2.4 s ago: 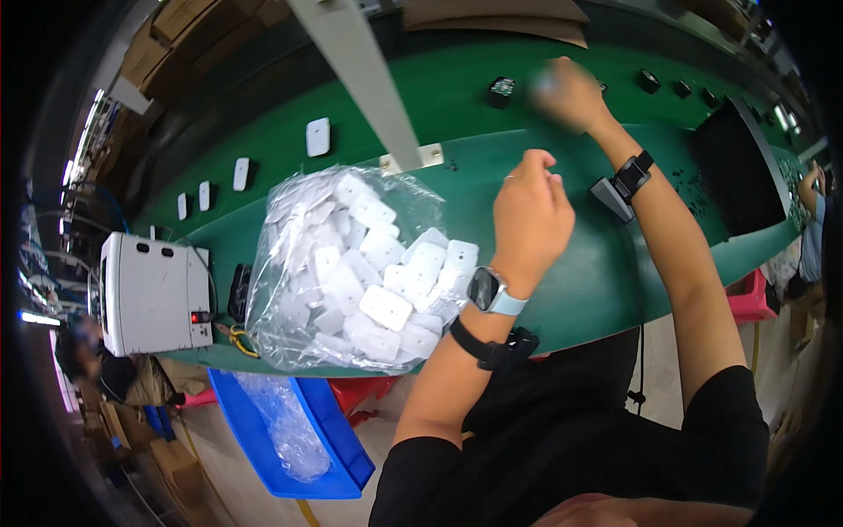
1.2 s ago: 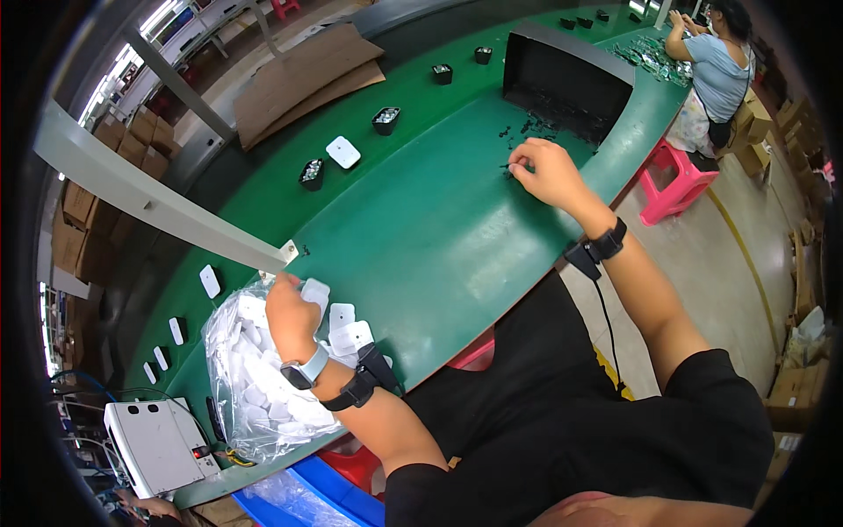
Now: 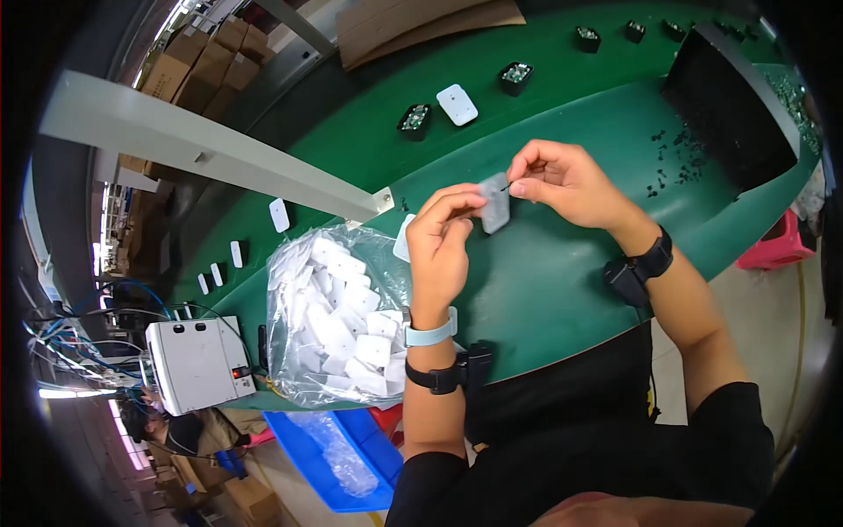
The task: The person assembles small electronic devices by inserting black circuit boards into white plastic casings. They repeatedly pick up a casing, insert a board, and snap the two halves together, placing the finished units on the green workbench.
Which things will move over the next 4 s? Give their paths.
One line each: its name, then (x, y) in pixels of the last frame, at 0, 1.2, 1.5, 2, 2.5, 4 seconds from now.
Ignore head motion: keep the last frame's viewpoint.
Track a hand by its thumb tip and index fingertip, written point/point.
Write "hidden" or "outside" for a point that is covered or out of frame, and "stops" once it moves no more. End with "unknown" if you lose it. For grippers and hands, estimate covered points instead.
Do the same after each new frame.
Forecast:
left hand: (468, 212)/(479, 199) (502, 225)/(479, 200) (505, 231)/(480, 207) (500, 205)/(482, 178) (508, 205)/(499, 179) (502, 205)/(493, 182)

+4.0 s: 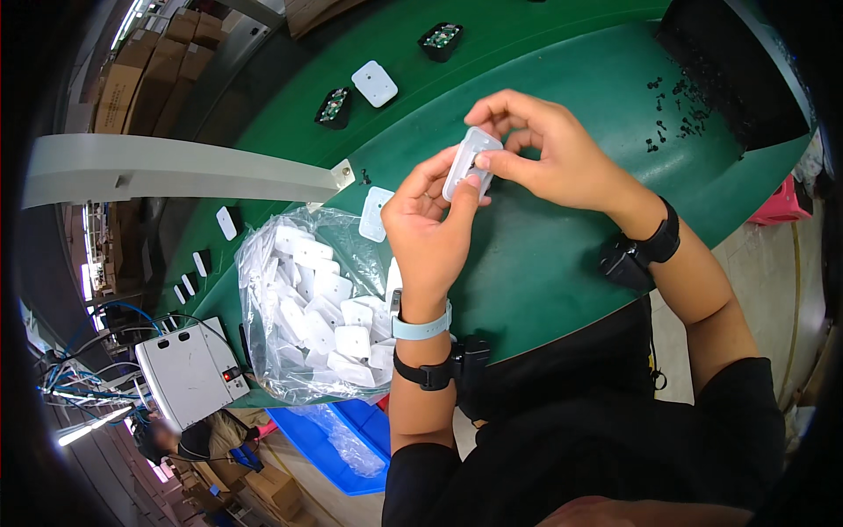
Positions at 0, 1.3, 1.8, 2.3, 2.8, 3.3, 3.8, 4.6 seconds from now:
white plastic cover: (470, 163) (382, 172) (405, 153) (421, 162) (435, 162) (451, 158) (452, 170) (449, 162)
black housing with circuit board: (335, 107) (505, 113) (488, 113) (481, 115) (484, 124) (474, 136) (464, 149) (446, 190)
small black pin: (474, 162) (381, 164) (405, 150) (416, 156) (429, 155) (446, 150) hidden hidden
left hand: (474, 172)/(461, 145) (384, 172)/(395, 151) (372, 164)/(400, 130) (383, 160)/(407, 125) (411, 157)/(418, 126) (448, 161)/(438, 128) (456, 171)/(437, 136) (467, 164)/(431, 143)
right hand: (485, 160)/(480, 134) (481, 110)/(475, 94) (494, 86)/(456, 77) (483, 109)/(468, 88) (484, 117)/(473, 95) (476, 140)/(464, 108) (470, 160)/(462, 125) (460, 154)/(454, 127)

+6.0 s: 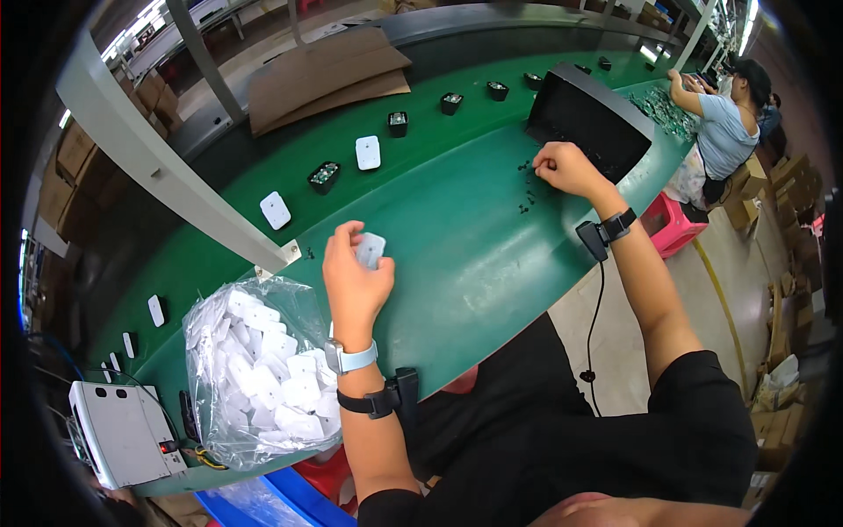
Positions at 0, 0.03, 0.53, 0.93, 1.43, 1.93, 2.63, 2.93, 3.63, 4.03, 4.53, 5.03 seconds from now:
white plastic cover: (370, 250) (375, 250) (381, 223) (381, 229) (394, 224) (406, 226) (389, 237) (331, 226) (355, 221) (365, 215) (384, 220) (380, 213)
black housing with circuit board: (324, 177) (324, 177) (324, 177) (324, 177) (324, 177) (324, 177) (324, 177) (324, 177) (411, 199) (386, 213) (374, 232) (375, 231)
small black pin: hidden hidden hidden (420, 190) (396, 239) (397, 242) (394, 243) (338, 224) (353, 224) (353, 224) hidden hidden
left hand: (376, 259)/(358, 230) (381, 256)/(362, 227) (389, 239)/(365, 210) (398, 245)/(368, 213) (399, 255)/(369, 217) (399, 258)/(372, 218) (389, 241)/(390, 231) (337, 231)/(336, 223) (345, 230)/(360, 216) (340, 227)/(350, 209) (376, 234)/(374, 220) (383, 240)/(363, 222)
right hand: (543, 170)/(539, 166) (542, 173)/(538, 168) (541, 169)/(544, 167) (430, 189)/(432, 187) (412, 242)/(409, 234) (407, 247)/(399, 223) (393, 217)/(378, 181) (329, 185)/(292, 175) (401, 211)/(382, 181) (405, 188)/(381, 178) (390, 225)/(379, 204) (392, 223)/(380, 199)

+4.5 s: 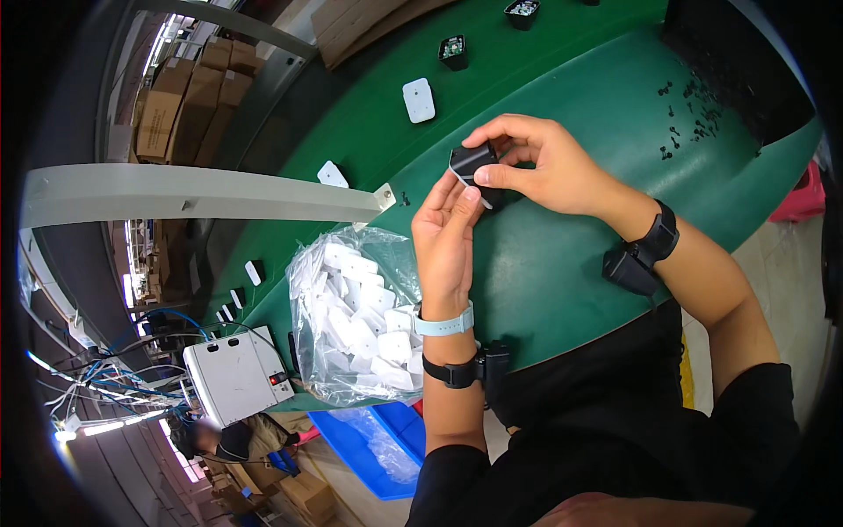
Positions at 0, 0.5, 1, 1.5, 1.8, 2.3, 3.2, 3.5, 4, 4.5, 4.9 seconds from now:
white plastic cover: (468, 186) (453, 185) (472, 122) (452, 82) stops
white plastic cover: hidden hidden hidden hidden hidden hidden (415, 253) (391, 244) (492, 166) (500, 159) (505, 161)
black housing with circuit board: (477, 167) (475, 166) (508, 111) hidden hidden hidden hidden hidden hidden hidden hidden
left hand: (469, 186)/(469, 163) (478, 192)/(456, 165) (485, 180)/(450, 162) (446, 218)/(424, 210) (442, 274)/(424, 254) (439, 308)/(414, 287) (424, 265)/(408, 240) (402, 235)/(373, 211) (505, 157)/(466, 130) (516, 167)/(483, 138) (524, 171)/(488, 139)
right hand: (484, 177)/(469, 148) (486, 175)/(471, 140) (492, 108)/(489, 80) (485, 52)/(493, 26) (648, 177)/(652, 172) (721, 169)/(723, 166) (658, 139)/(659, 135) (642, 141)/(638, 135) (536, 143)/(535, 117) (537, 149)/(535, 129) (527, 154)/(532, 141)

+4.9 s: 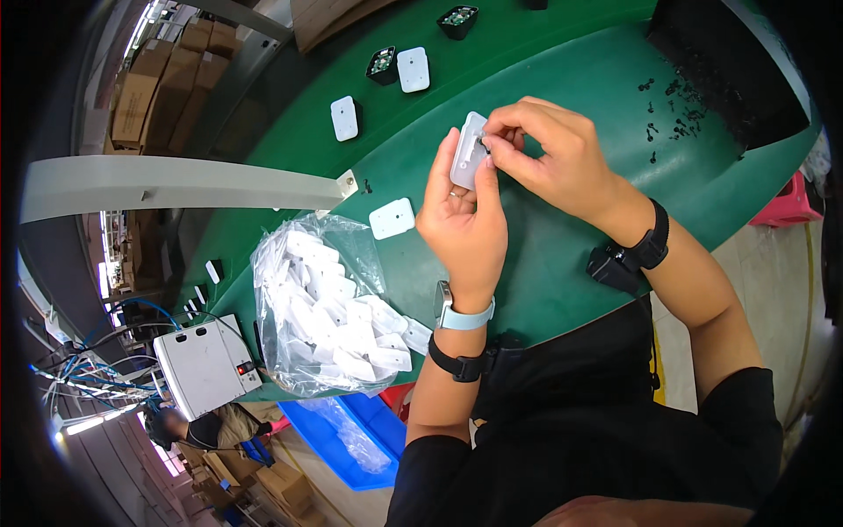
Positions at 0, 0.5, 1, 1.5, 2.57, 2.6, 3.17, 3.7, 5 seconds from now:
white plastic cover: (469, 150) (472, 152) (480, 159) (344, 208) (416, 168) (418, 166) (442, 153) (431, 155) (459, 141)
black housing with circuit board: (382, 65) (382, 65) (382, 65) (382, 65) (479, 130) (477, 130) (491, 126) (496, 121) (478, 140)
small black pin: (481, 142) (479, 146) (478, 155) (430, 151) (407, 159) (407, 160) (423, 149) (432, 145) hidden
left hand: (488, 162)/(452, 128) (489, 161)/(455, 127) (473, 156)/(470, 138) (427, 157)/(437, 150) (401, 168)/(412, 159) (403, 166)/(413, 158) (413, 160)/(427, 143) (411, 163)/(428, 129) (475, 170)/(455, 142)
right hand: (492, 144)/(497, 130) (496, 149)/(501, 137) (492, 150)/(485, 120) (392, 82)/(377, 66) (475, 154)/(453, 133) (471, 161)/(453, 134) (491, 155)/(473, 117) (504, 130)/(468, 84) (489, 152)/(470, 123)

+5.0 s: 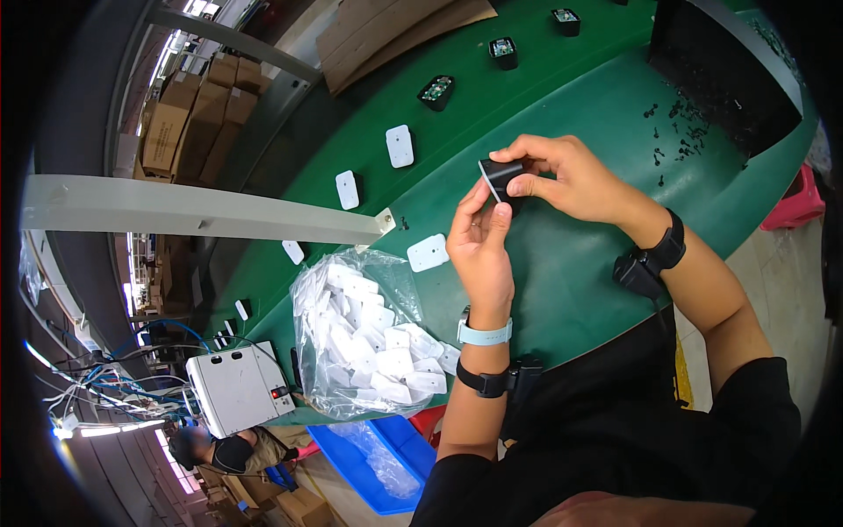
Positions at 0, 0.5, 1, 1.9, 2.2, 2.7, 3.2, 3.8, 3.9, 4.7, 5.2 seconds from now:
white plastic cover: (490, 183) (495, 190) (490, 195) (458, 110) (438, 132) stops
white plastic cover: (427, 252) (427, 252) (427, 252) (433, 244) (447, 233) (478, 211) (491, 218) (495, 213) (489, 210) (509, 198) (511, 195)
black housing with circuit board: hidden (522, 180) (494, 163) hidden hidden hidden hidden hidden hidden (385, 175) (385, 175)
black housing with circuit board: (504, 178) (520, 168) (502, 160) hidden hidden hidden hidden hidden hidden hidden hidden
small black pin: hidden hidden hidden hidden hidden hidden hidden (612, 120) (538, 147) (509, 193) (510, 193)
left hand: (503, 205)/(484, 181) (508, 201)/(476, 180) (499, 197)/(483, 175) (490, 225)/(460, 196) (479, 222)/(455, 192) (445, 197)/(470, 164) (451, 190)/(491, 162) (493, 198)/(500, 166) (507, 206)/(500, 170) (523, 210)/(511, 184) (509, 203)/(512, 187)
right hand: (514, 188)/(496, 163) (504, 195)/(486, 154) (512, 195)/(493, 155) (477, 93)/(492, 70) (612, 82)/(618, 79) (669, 125)/(663, 118) (664, 126)/(659, 122) (619, 122)/(614, 118) (548, 146)/(543, 142) (521, 194)/(523, 185) (518, 191)/(513, 175)

